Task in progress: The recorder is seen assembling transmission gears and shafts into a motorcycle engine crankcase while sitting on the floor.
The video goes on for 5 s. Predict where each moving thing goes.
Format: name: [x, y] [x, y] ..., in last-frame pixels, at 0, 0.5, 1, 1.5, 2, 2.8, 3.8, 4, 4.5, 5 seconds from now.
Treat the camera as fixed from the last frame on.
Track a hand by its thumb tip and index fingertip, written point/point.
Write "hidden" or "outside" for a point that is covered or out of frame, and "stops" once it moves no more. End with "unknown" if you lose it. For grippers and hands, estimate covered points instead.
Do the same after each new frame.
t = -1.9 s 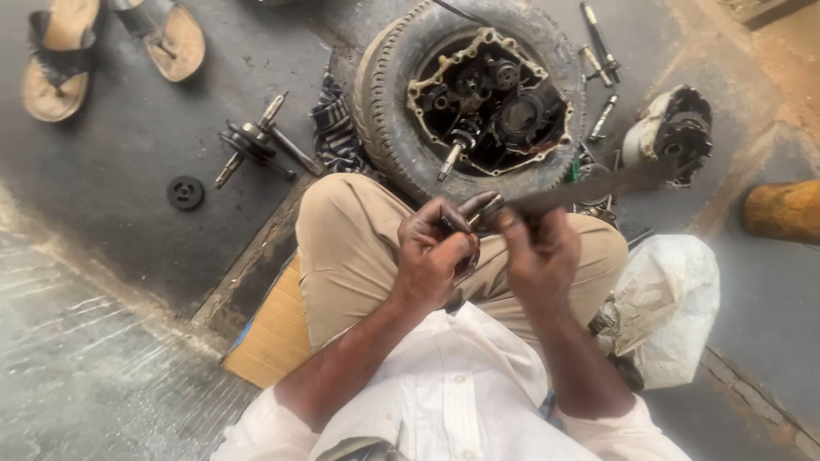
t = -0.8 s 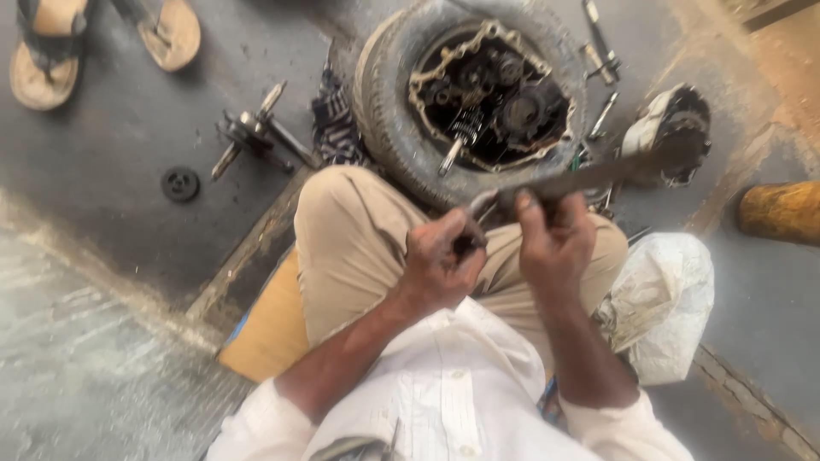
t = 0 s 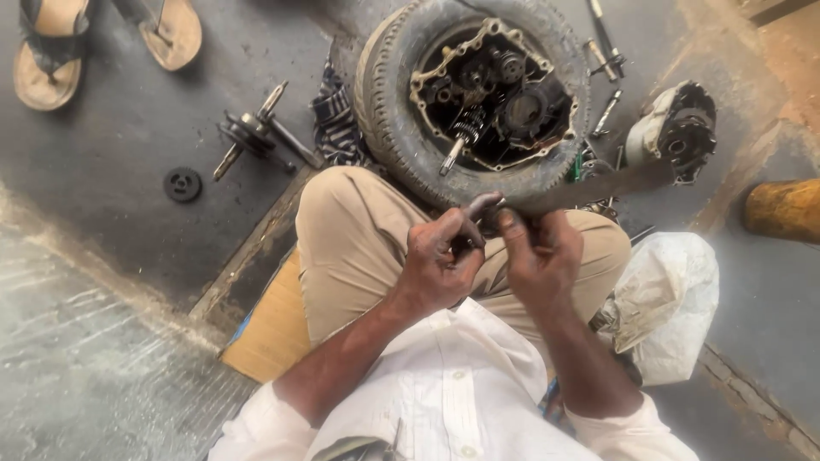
long flat metal file: [587, 191] [586, 194] [594, 191] [594, 192] [617, 195] [593, 195] [575, 181] [575, 177] [564, 193] [585, 187]
small steel shaft with collar: [474, 225] [474, 225] [470, 221] [471, 221] [474, 214] [463, 215] stops
left hand: [474, 243]/[475, 244] [469, 239]/[470, 239] [468, 228]/[460, 225] [467, 228]/[457, 226] [459, 209]/[462, 205] [451, 211]/[465, 201] [447, 210]/[463, 210] [447, 212]/[461, 213] [446, 213]/[463, 206] [437, 200]/[465, 197]
right hand: [508, 216]/[511, 205] [509, 218]/[507, 211] [514, 215]/[516, 202] [517, 217]/[516, 205] [567, 200]/[564, 191] [516, 201]/[520, 189] [506, 195]/[505, 188] [502, 194]/[504, 188] [489, 213]/[491, 208] [513, 200]/[515, 190]

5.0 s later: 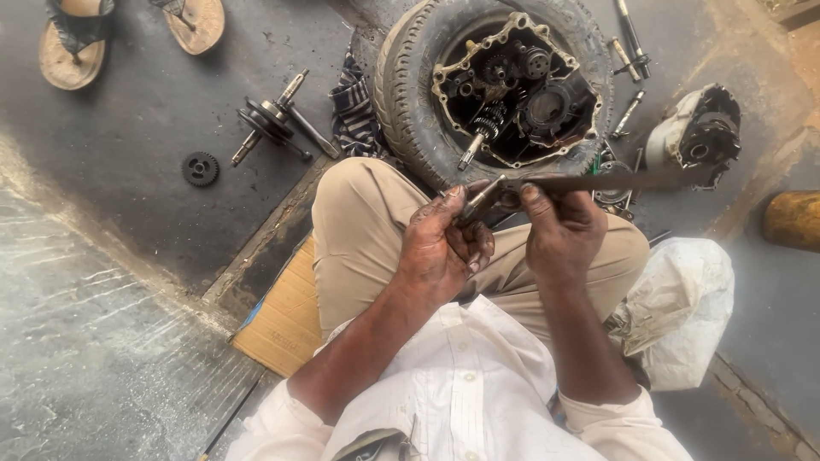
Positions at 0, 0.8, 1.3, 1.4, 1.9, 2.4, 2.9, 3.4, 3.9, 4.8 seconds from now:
long flat metal file: [607, 182] [594, 189] [606, 177] [583, 189] [595, 185] [600, 191] [590, 199] [668, 178] [598, 152] [700, 146]
small steel shaft with collar: [474, 206] [479, 206] [477, 210] [478, 210] [475, 210] [475, 209] [477, 206] [482, 210] [474, 201] [432, 185]
left hand: [453, 190]/[482, 188] [463, 200]/[487, 190] [464, 205]/[488, 196] [462, 203]/[486, 191] [463, 205]/[487, 193] [459, 204]/[487, 193] [457, 199]/[485, 194] [462, 200]/[494, 196] [472, 204]/[490, 192] [422, 198]/[440, 191]
right hand: [531, 193]/[533, 183] [517, 200]/[518, 197] [531, 188]/[528, 185] [512, 201]/[511, 198] [524, 198]/[523, 193] [525, 200]/[524, 191] [512, 204]/[512, 198] [584, 171]/[591, 163] [522, 157]/[520, 152] [654, 152]/[658, 153]

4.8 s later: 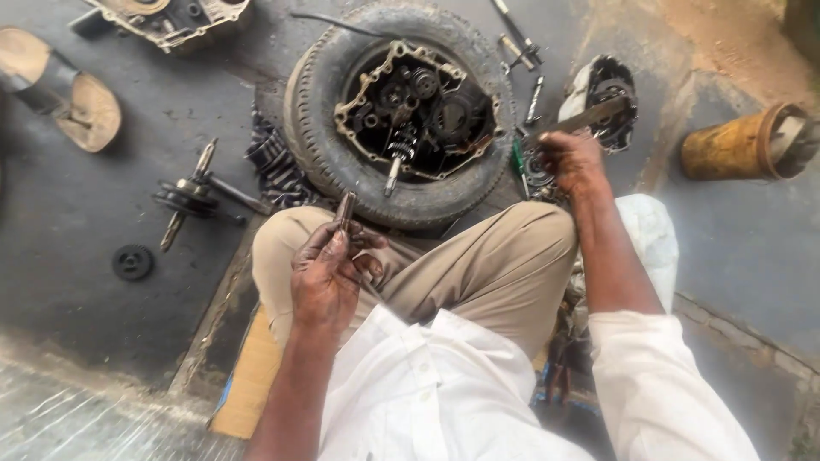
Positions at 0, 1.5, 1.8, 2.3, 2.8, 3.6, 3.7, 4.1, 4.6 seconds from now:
long flat metal file: [583, 120] [556, 99] [579, 62] [561, 63] [553, 146] [559, 164] [549, 160] [519, 191] [542, 167]
small steel shaft with collar: [343, 220] [429, 178] [397, 185] [405, 183] [417, 183] [417, 204] stops
left hand: [337, 234]/[353, 224] [420, 183]/[435, 176] [388, 193]/[406, 184] [391, 192]/[407, 179] [408, 194]/[424, 173] [423, 209]/[422, 190] [423, 208]/[422, 189] [420, 204]/[418, 184] [417, 201]/[432, 191]
right hand: [548, 134]/[552, 134] [532, 94]/[536, 115] [549, 56]/[540, 71] [533, 59]/[534, 74] [498, 161]/[496, 148] [483, 177]/[474, 162] [485, 172]/[479, 157] [448, 202]/[444, 184] [467, 189]/[469, 168]

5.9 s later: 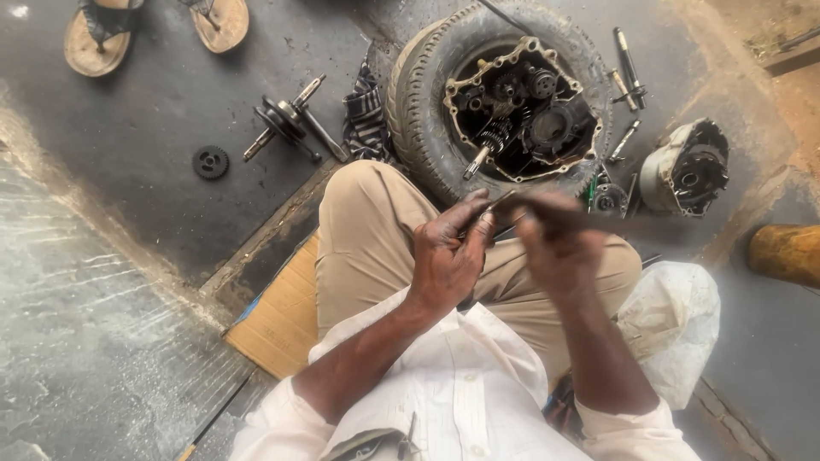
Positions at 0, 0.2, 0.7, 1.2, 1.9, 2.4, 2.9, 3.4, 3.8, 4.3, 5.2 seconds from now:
long flat metal file: [602, 223] [603, 220] [604, 221] [641, 213] [661, 216] [627, 215] [638, 196] [650, 196] [622, 178] [613, 188] [624, 191]
small steel shaft with collar: [487, 214] [487, 213] [486, 222] [496, 211] [499, 208] [495, 209] [499, 214] [497, 216] [494, 223] [498, 228] [496, 235]
left hand: [487, 219]/[493, 203] [486, 221]/[489, 204] [486, 220]/[488, 203] [496, 216]/[499, 201] [494, 211]/[502, 192] [494, 213]/[507, 213] [490, 215]/[506, 224] [493, 219]/[507, 235] [492, 226]/[509, 233] [494, 235]/[503, 239] [495, 229]/[519, 236]
right hand: [538, 208]/[535, 196] [542, 205]/[538, 196] [519, 217]/[515, 207] [555, 212]/[558, 196] [582, 197]/[591, 181] [538, 202]/[547, 189] [537, 205]/[541, 194] [557, 198]/[568, 182] [536, 205]/[534, 194] [536, 204]/[534, 192] [531, 219]/[529, 206]

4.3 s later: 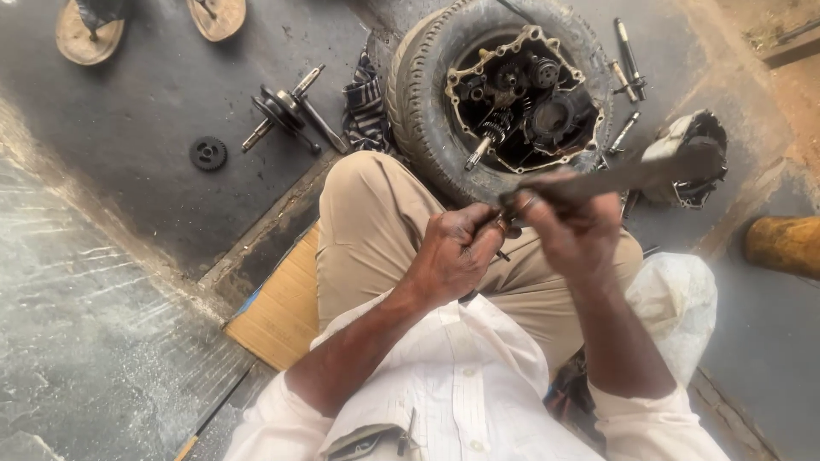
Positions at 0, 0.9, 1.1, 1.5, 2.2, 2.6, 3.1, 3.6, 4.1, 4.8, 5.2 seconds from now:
long flat metal file: [615, 179] [625, 182] [625, 185] [633, 182] [623, 185] [624, 186] [623, 188] [646, 180] [635, 149] [591, 204] [591, 204]
small steel shaft with collar: [497, 223] [496, 229] [496, 229] [496, 229] [490, 227] [490, 224] [492, 232] [491, 233] [451, 204] [477, 198] [496, 211]
left hand: [493, 229]/[503, 233] [495, 224]/[519, 230] [493, 223]/[513, 235] [490, 222]/[510, 233] [486, 217]/[505, 235] [476, 219]/[497, 233] [480, 215]/[505, 229] [479, 218]/[503, 227] [449, 204]/[464, 198] [471, 198]/[486, 191] [482, 207]/[493, 169]
right hand: [536, 198]/[533, 185] [531, 213]/[529, 199] [530, 214]/[528, 203] [531, 210]/[528, 201] [542, 197]/[539, 187] [539, 197]/[538, 185] [521, 221]/[510, 216] [555, 179]/[556, 169] [604, 175]/[607, 175] [499, 222]/[502, 193] [507, 241]/[512, 225]

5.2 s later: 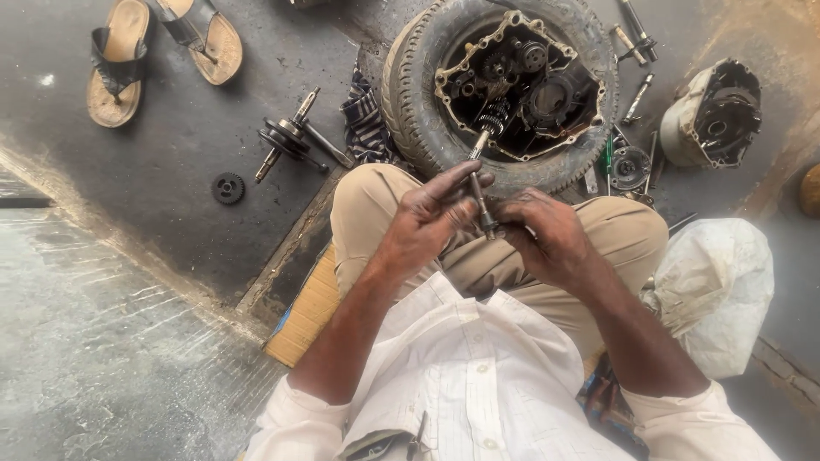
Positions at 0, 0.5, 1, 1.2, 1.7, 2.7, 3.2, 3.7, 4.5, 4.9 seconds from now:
small steel shaft with collar: [482, 206] [492, 222] [499, 235] [493, 228] [489, 230] [506, 213] [504, 200] [503, 193] [479, 134] [482, 141]
left hand: [466, 205]/[474, 165] [507, 266]/[494, 177] [518, 282]/[497, 179] [515, 270]/[491, 176] [509, 262]/[481, 179] [506, 261]/[502, 185] [494, 224]/[503, 179] [506, 170]/[510, 164] [469, 128]/[475, 127] [473, 132]/[478, 137]
right hand: [499, 234]/[499, 218] [500, 224]/[503, 213] [499, 214]/[504, 203] [494, 211]/[499, 200] [489, 215]/[487, 199] [514, 220]/[516, 200] [502, 216]/[508, 194] [524, 181]/[522, 176] [473, 108]/[481, 131] [519, 125]/[504, 128]

